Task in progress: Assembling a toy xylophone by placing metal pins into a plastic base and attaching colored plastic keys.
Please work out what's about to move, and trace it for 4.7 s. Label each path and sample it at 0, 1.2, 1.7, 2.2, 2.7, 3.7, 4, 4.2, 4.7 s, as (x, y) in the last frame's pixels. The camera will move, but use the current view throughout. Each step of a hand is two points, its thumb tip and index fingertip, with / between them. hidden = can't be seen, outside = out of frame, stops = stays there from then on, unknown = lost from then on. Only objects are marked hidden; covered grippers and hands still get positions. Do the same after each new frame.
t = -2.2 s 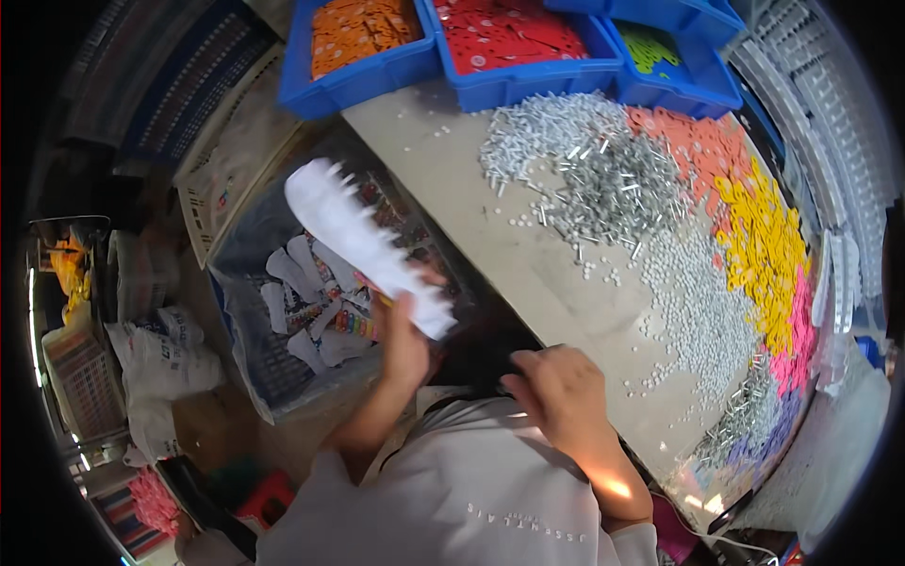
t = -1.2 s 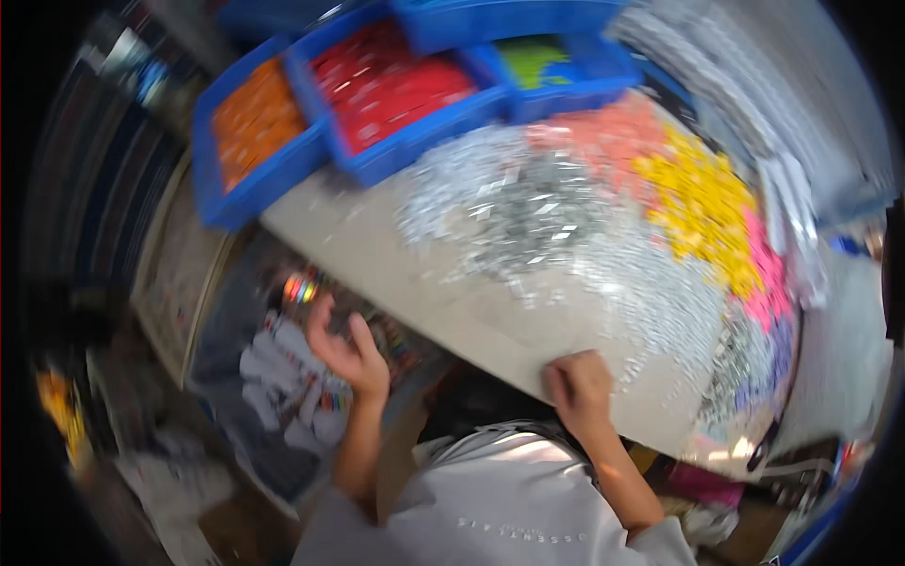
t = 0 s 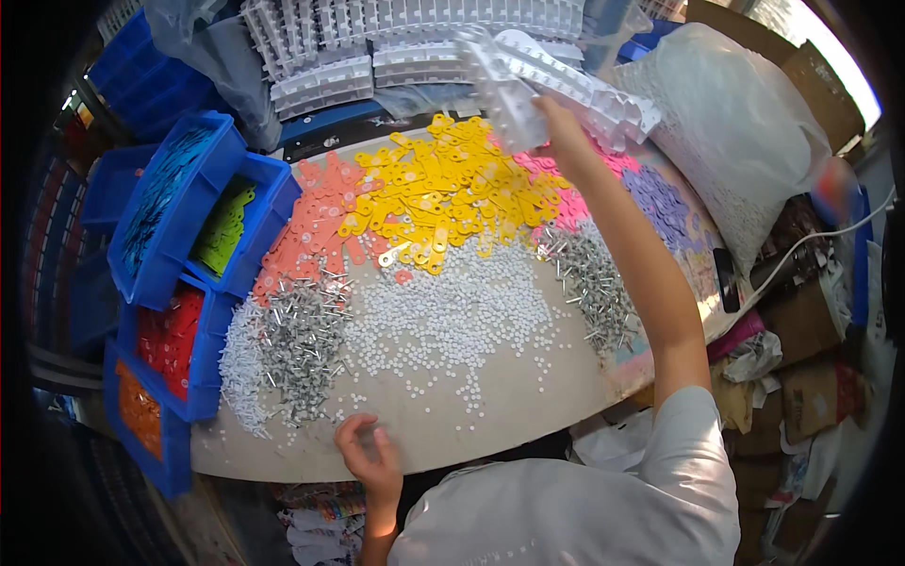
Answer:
white plastic xylophone base: (503, 96) (439, 383) stops
left hand: (378, 431)/(359, 418) (357, 398)/(354, 395) (323, 399)/(317, 397) (401, 363)/(393, 351) (427, 327)/(416, 322) (355, 359)/(348, 355) (391, 377)/(381, 376) (427, 383)/(417, 380) (441, 362)/(432, 359)
right hand: (531, 103)/(518, 116) (591, 292)/(592, 288) (472, 324)/(465, 308) (439, 314)/(430, 298) (444, 328)/(418, 304) (573, 285)/(568, 274) (486, 352)/(483, 340) (454, 357)/(452, 350) (572, 288)/(566, 277)

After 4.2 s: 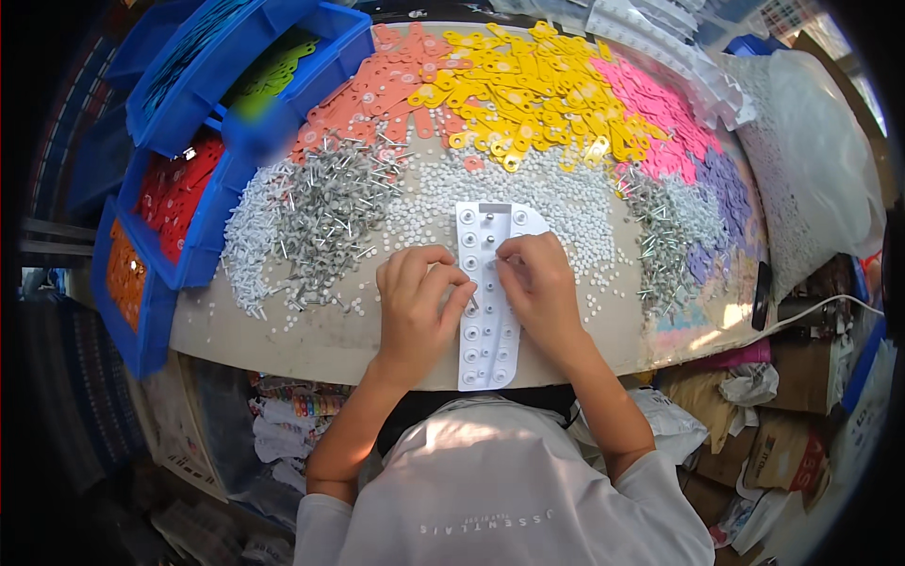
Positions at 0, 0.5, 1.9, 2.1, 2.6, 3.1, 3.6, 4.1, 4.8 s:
left hand: (468, 289)/(459, 283) (488, 269)/(481, 264) (362, 262)/(365, 249) (359, 262)/(359, 252) (431, 313)/(432, 300) (488, 331)/(488, 320) (476, 343)/(477, 331) (350, 271)/(343, 263) (448, 369)/(451, 363)
right hand: (503, 268)/(506, 260) (641, 236)/(639, 222) (501, 314)/(501, 308) (499, 321)/(495, 310) (650, 242)/(650, 235) (512, 358)/(509, 344) (499, 357)/(503, 349) (502, 358)/(501, 343) (484, 376)/(480, 369)

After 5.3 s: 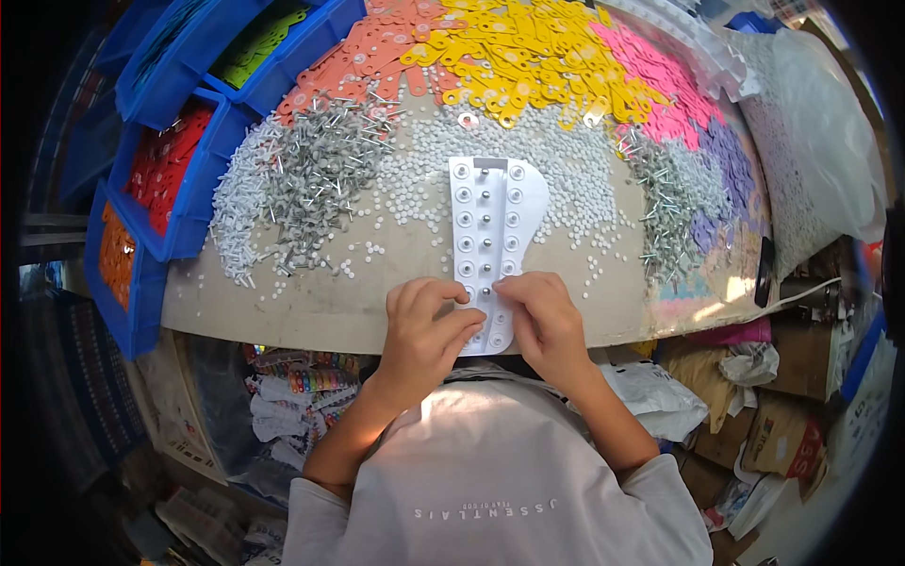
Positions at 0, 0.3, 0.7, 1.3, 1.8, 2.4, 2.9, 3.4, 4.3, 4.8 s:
left hand: (472, 328)/(476, 317) (472, 338)/(482, 324) (462, 337)/(460, 308) (473, 145)/(472, 137) (465, 136)/(469, 121) (432, 76)/(430, 77) (446, 124)/(447, 121) (446, 133)/(447, 122) (456, 109)/(453, 91) (519, 86)/(519, 78)
right hand: (525, 305)/(505, 288) (520, 305)/(503, 286) (518, 299)/(515, 280) (541, 116)/(531, 92) (527, 118)/(519, 102) (540, 125)/(540, 113) (616, 83)/(615, 71) (504, 121)/(491, 87) (497, 97)/(499, 86) (615, 80)/(623, 75)

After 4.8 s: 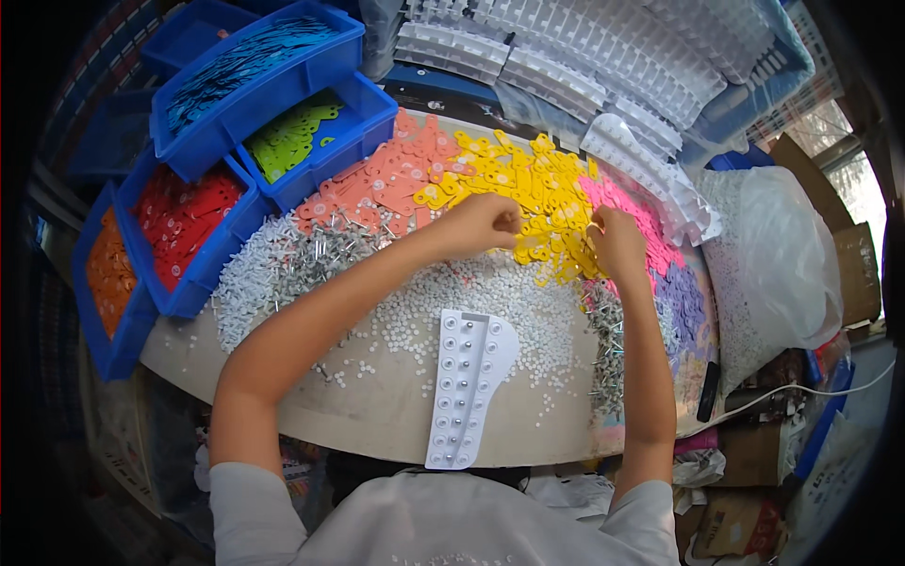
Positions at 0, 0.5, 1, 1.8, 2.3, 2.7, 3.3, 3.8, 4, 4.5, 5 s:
left hand: (511, 242)/(512, 234) (453, 229)/(451, 221) (449, 223)/(445, 215) (444, 232)/(454, 222) (424, 215)/(426, 207) (421, 233)/(423, 227) (420, 216)/(417, 210) (415, 195)/(412, 191) (425, 206)/(430, 198) (453, 181)/(463, 163) (429, 210)/(439, 174)
right hand: (592, 233)/(601, 229) (474, 237)/(477, 215) (517, 235)/(518, 227) (485, 207)/(480, 197) (543, 217)/(548, 214) (501, 230)/(518, 229) (452, 199)/(444, 182) (472, 206)/(464, 189) (459, 206)/(453, 192) (510, 203)/(511, 190) (527, 238)/(525, 221)

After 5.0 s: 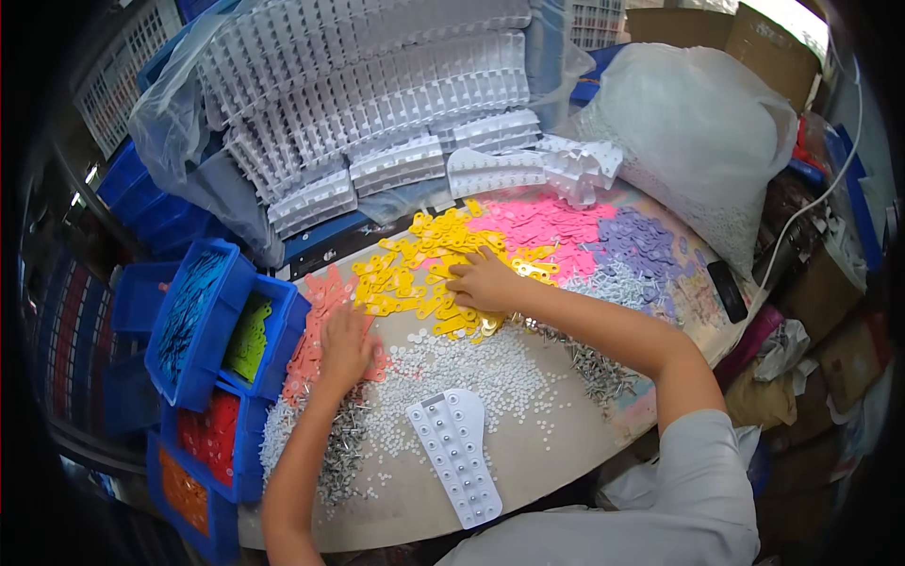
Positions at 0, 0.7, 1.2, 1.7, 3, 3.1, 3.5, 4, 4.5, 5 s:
bunch of white xylophone bases: (498, 171) (503, 170) (371, 189) (356, 235) stops
small bunch of white xylophone bases: (583, 166) (583, 166) (583, 166) (567, 158) (415, 174) stops
white woven sack: (633, 484) (633, 484) (633, 484) (633, 484) (689, 468) (690, 467) (676, 463) (666, 480) stops
green plastic basket scoop: hidden hidden hidden hidden hidden hidden (649, 485) (658, 485) (667, 484) (675, 483)
left hand: (371, 337)/(360, 307) (360, 476)/(341, 458) (386, 513)/(365, 505) unknown
right hand: (460, 304)/(452, 291) (548, 160)/(550, 143) (420, 168)/(420, 126) (575, 167)/(585, 169) (746, 377)/(746, 381) (760, 404)/(756, 411) (659, 491)/(658, 493) (626, 512)/(625, 505) (628, 477)/(633, 462) (685, 488)/(704, 471)

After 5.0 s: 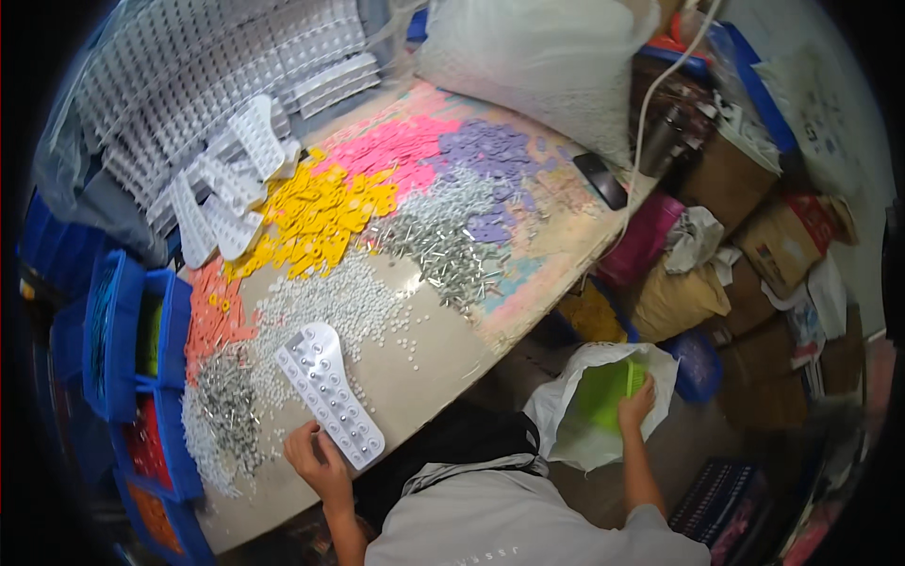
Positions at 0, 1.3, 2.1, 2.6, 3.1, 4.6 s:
green plastic basket scoop: (612, 392) outside outside outside outside outside
left hand: (321, 438)/(316, 428) (321, 445)/(316, 440) (331, 451)/(325, 443) (331, 455)/(324, 447) (337, 467)/(329, 457) (333, 453)/(323, 440)
right hand: (626, 395)/(641, 375) outside (607, 0)/outside outside outside outside

